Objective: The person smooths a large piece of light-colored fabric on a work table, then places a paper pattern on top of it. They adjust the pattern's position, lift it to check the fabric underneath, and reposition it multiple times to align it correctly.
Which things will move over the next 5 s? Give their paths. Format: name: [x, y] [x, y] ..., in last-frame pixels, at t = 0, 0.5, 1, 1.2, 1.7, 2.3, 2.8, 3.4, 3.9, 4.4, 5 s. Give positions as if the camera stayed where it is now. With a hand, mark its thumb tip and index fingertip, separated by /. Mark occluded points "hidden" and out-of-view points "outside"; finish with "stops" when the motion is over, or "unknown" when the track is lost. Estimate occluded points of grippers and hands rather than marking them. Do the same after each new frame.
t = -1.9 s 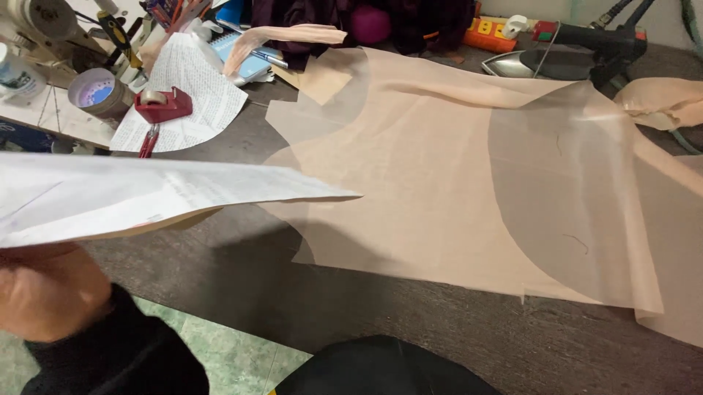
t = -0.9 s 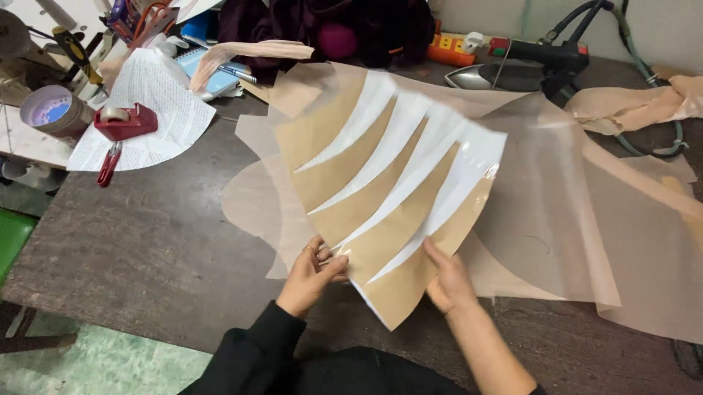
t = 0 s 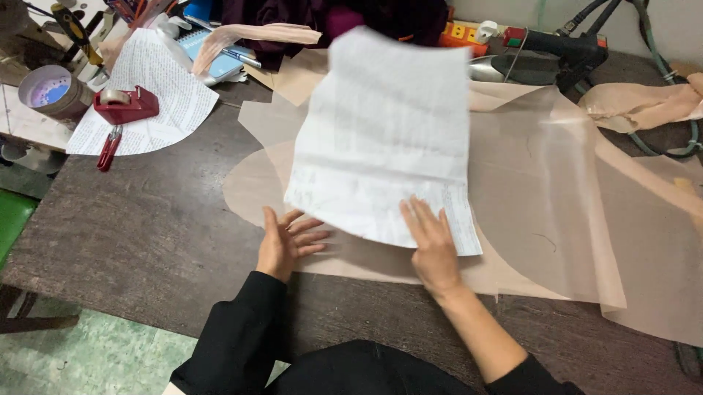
brown and white slashed paper pattern: [387, 148] [364, 196] [371, 195] [371, 194] [373, 198] [375, 194] stops
left hand: [262, 208]/[305, 211] [299, 231]/[294, 216] [288, 220]/[278, 205] [288, 222]/[278, 206] [293, 228]/[284, 209] [291, 232]/[279, 215] [286, 231]/[283, 228] [289, 231]/[284, 227] [290, 233]/[284, 228] [292, 235]/[285, 228] [286, 229]/[285, 229]
right hand: [429, 241]/[400, 207] [420, 257]/[432, 229] [479, 248]/[471, 249] [478, 249]/[469, 251] [467, 250]/[475, 251] [468, 263]/[481, 261] [470, 262]/[481, 267] [471, 261]/[480, 265] [474, 260]/[483, 264] [472, 261]/[483, 265] [472, 255]/[482, 261]

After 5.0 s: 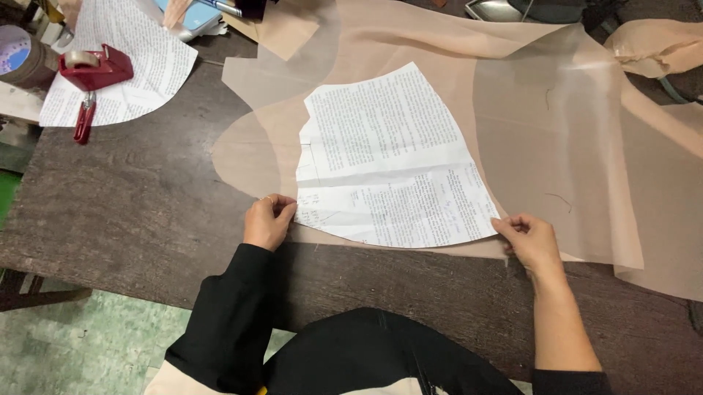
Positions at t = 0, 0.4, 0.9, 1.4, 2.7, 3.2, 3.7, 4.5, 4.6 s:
brown and white slashed paper pattern: [390, 165] [387, 162] [416, 107] [341, 84] [371, 149] [367, 148] stops
left hand: [294, 206]/[293, 206] [353, 233]/[327, 192] [331, 186]/[352, 162] [272, 165]/[295, 168] [246, 171]/[247, 178] [246, 175]/[242, 181] stops
right hand: [492, 221]/[501, 226] [507, 191]/[514, 182] [558, 110]/[542, 104] [434, 171]/[405, 167] [439, 200]/[446, 203] [439, 203]/[445, 207] stops

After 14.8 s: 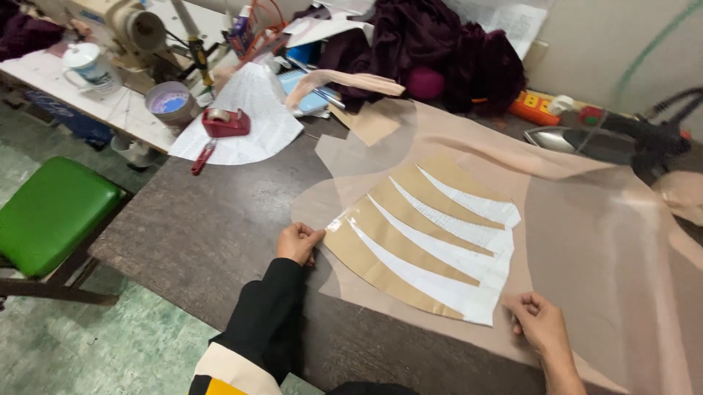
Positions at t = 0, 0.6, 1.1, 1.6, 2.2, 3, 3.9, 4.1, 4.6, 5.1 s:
white printed paper pattern with pen lines: [248, 116] [248, 116] [248, 116] [248, 116] [234, 114] [327, 55] [418, 236] [423, 226] [406, 218] [424, 207]
left hand: [324, 231]/[312, 240] [299, 242]/[292, 258] [247, 225]/[242, 217] [221, 162]/[204, 137] [221, 151]/[220, 126] [232, 150]/[226, 129] [349, 212]/[347, 207] [352, 221]/[348, 221] [338, 224]/[334, 227] [335, 219]/[333, 220]
right hand: [507, 300]/[512, 311] [523, 350]/[530, 369] [488, 317]/[495, 337] [329, 179]/[339, 179] [287, 141]/[297, 146] [423, 103]/[434, 97] [551, 211]/[509, 204] [502, 267]/[483, 259] [463, 299]/[467, 290] [483, 284]/[485, 283]

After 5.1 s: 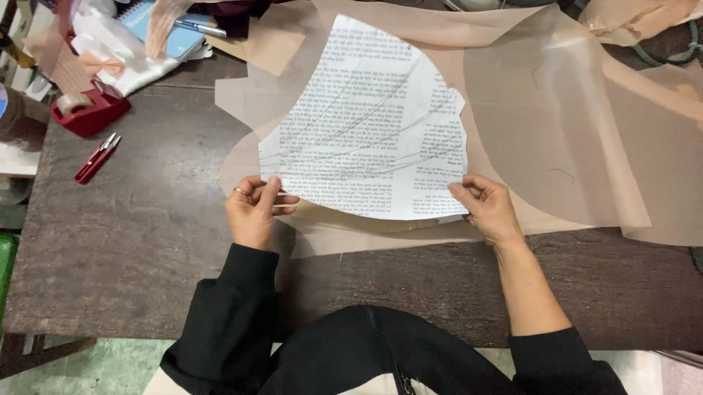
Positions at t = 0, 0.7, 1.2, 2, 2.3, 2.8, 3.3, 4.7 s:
white printed paper pattern with pen lines: [368, 132] [364, 109] [294, 80] [363, 149] [375, 160] [382, 162] [380, 166] [369, 170]
left hand: [276, 179]/[274, 181] [343, 197]/[335, 162] [288, 150]/[307, 149] [279, 180]/[274, 181] [285, 197]/[280, 193] [295, 196]/[288, 197] [294, 201]/[287, 200] [286, 201]/[278, 200]
right hand: [451, 186]/[452, 183] [443, 181]/[442, 179] [416, 195]/[404, 169] [445, 199]/[444, 197] [455, 193]/[458, 193] [459, 196]/[465, 193] [458, 199]/[464, 196] [448, 208]/[454, 206]

